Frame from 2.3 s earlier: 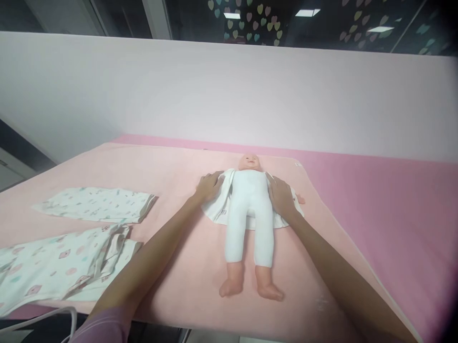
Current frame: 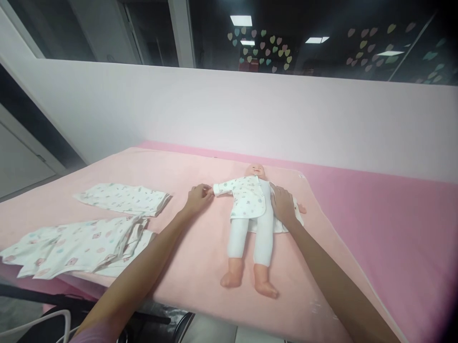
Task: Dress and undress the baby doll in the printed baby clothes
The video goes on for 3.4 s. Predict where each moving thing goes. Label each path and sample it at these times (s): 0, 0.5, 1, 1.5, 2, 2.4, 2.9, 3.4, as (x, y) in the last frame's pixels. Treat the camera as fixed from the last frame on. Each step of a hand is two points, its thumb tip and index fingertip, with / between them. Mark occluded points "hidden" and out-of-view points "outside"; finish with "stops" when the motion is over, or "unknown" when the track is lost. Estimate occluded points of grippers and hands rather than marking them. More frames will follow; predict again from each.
left hand: (213, 192)/(211, 189) (209, 192)/(208, 190) (209, 189)/(208, 189) (208, 191)/(206, 189) (209, 190)/(206, 190) (232, 209)/(232, 200) (223, 227)/(219, 225) (255, 216)/(255, 213)
right hand: (274, 194)/(271, 184) (274, 194)/(271, 184) (304, 193)/(301, 190) (305, 206)/(305, 207) (304, 208)/(305, 206) (306, 199)/(305, 197) (251, 206)/(261, 213) (249, 180)/(254, 183)

